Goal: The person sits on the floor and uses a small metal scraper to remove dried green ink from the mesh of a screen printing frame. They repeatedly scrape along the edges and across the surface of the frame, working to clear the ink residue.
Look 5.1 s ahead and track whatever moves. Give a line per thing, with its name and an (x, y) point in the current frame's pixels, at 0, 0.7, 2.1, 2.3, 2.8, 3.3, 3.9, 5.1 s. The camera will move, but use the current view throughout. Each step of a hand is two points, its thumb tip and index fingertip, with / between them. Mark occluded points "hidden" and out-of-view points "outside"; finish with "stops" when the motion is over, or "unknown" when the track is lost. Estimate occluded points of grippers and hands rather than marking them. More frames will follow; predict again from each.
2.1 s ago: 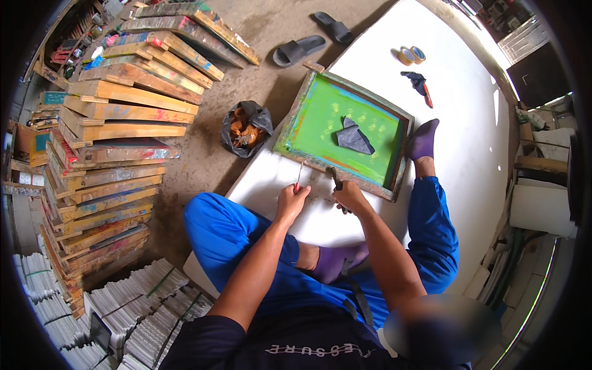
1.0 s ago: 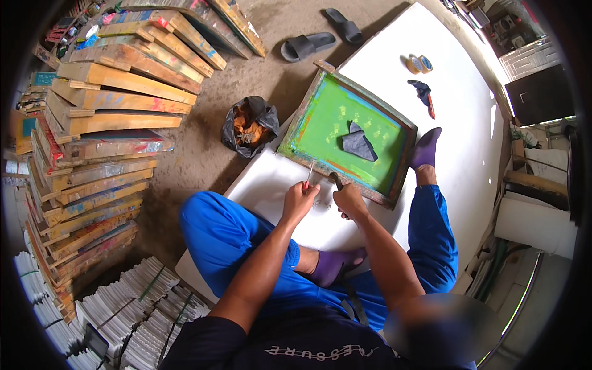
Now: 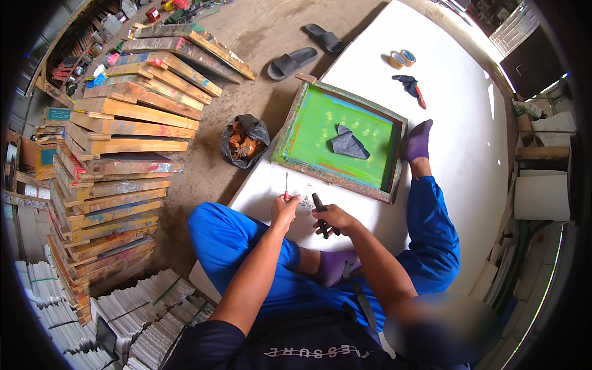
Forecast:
black pliers: (322, 212) (337, 192) (317, 209) (316, 213) (331, 199) (336, 190) (333, 188) (327, 193)
right hand: (314, 214)/(314, 214) (329, 188)/(327, 196) (314, 219)/(316, 218) (313, 221)/(312, 218) (328, 198)/(324, 201) (334, 187)/(330, 193) (331, 193)/(334, 197) (326, 188)/(320, 194)

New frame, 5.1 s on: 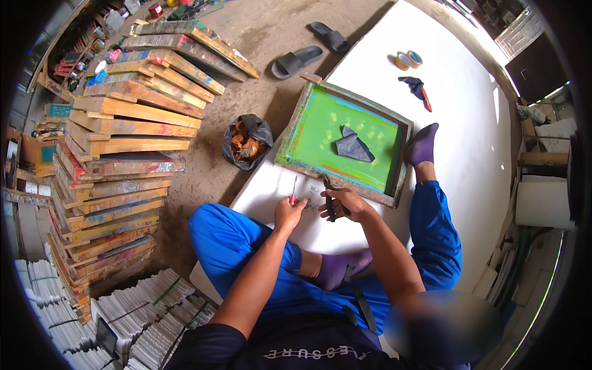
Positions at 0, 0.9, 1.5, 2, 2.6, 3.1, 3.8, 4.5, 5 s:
black pliers: (330, 195) (329, 193) (331, 196) (329, 193) (328, 194) (318, 216) (332, 193) (330, 190) (319, 211)
right hand: (329, 190)/(322, 196) (326, 195)/(328, 202) (325, 197)/(326, 200) (324, 192)/(324, 197) (326, 195)/(330, 200) (313, 224)/(316, 221) (329, 188)/(325, 194) (328, 195)/(331, 196) (318, 217)/(322, 216)

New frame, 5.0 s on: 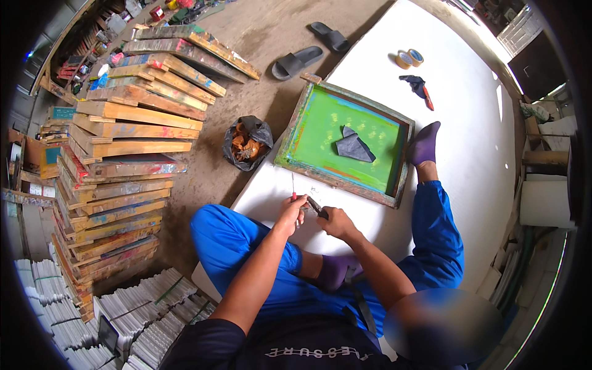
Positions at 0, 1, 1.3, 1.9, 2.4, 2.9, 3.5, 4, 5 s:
black pliers: (321, 212) (329, 193) (334, 192) (332, 193) (329, 201) (321, 213) (332, 193) (332, 190) (322, 204)
right hand: (319, 218)/(324, 217) (323, 191)/(324, 196) (327, 191)/(327, 196) (329, 194)/(333, 196) (324, 206)/(333, 210) (315, 218)/(320, 222) (324, 192)/(329, 198) (327, 193)/(331, 201) (319, 209)/(326, 208)

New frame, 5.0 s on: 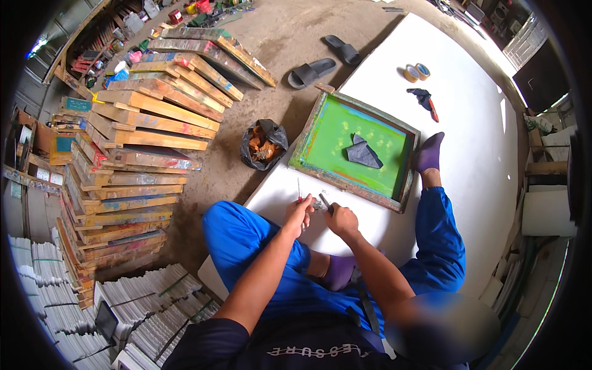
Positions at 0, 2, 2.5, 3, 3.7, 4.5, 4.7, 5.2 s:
black pliers: (329, 207) (335, 197) (338, 194) (326, 217) (338, 194) (337, 195) (336, 197) (341, 193)
right hand: (326, 212)/(332, 212) (332, 199)/(337, 199) (333, 195)/(338, 196) (323, 226)/(326, 222) (332, 195)/(333, 200) (335, 198)/(338, 196) (330, 200)/(333, 200) (335, 196)/(337, 199)

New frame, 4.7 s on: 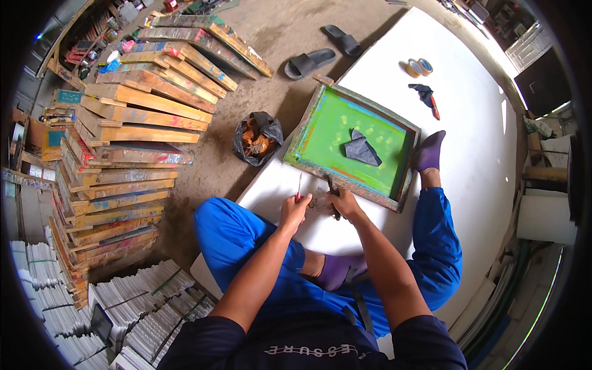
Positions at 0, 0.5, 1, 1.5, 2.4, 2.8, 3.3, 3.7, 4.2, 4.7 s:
red-handled screwdriver: (299, 192) (305, 191) (311, 189) (303, 189) (295, 196) (297, 195) (298, 195) (299, 194) (300, 193) (295, 193)
black pliers: (333, 193) (338, 190) (338, 189) (326, 207) (329, 192) (333, 196) (333, 193) (338, 193) (331, 189) (329, 187)
right hand: (327, 196)/(330, 196) (332, 192)/(334, 196) (336, 193)/(340, 198) (323, 213)/(329, 213) (330, 203)/(329, 175) (328, 200)/(326, 196) (331, 191)/(323, 194) (332, 187)/(329, 196) (327, 192)/(331, 202) (327, 190)/(332, 197)

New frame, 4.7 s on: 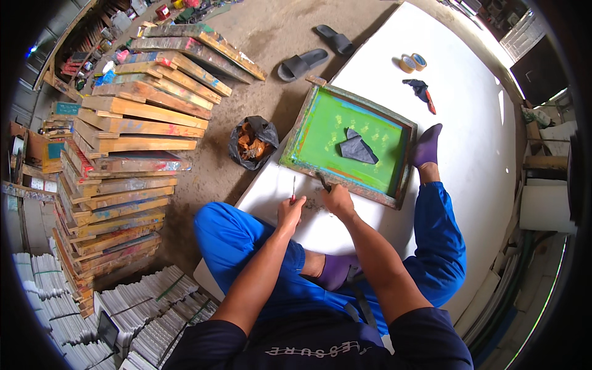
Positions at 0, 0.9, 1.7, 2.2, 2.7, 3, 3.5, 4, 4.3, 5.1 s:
red-handled screwdriver: (293, 195) (300, 194) (299, 192) (303, 190) (304, 188) (294, 193) (286, 192) (294, 193) (293, 192) (302, 191)
black pliers: (327, 187) (331, 191) (330, 192) (334, 190) (331, 188) (329, 191) (316, 217) (317, 216) (322, 212) (328, 190)
left hand: (304, 197)/(301, 206) (310, 195)/(307, 206) (309, 192)/(309, 201) (313, 190)/(312, 202) (315, 189)/(313, 201) (305, 192)/(307, 200) (300, 192)/(300, 198) (307, 198)/(307, 203) (306, 194)/(303, 202) (312, 193)/(310, 201)
right hand: (325, 190)/(331, 197) (325, 191)/(326, 197) (325, 197)/(329, 203) (325, 191)/(332, 198) (328, 193)/(333, 195) (326, 196)/(330, 197) (311, 224)/(309, 220) (313, 226)/(310, 217) (317, 221)/(314, 213) (322, 190)/(323, 195)

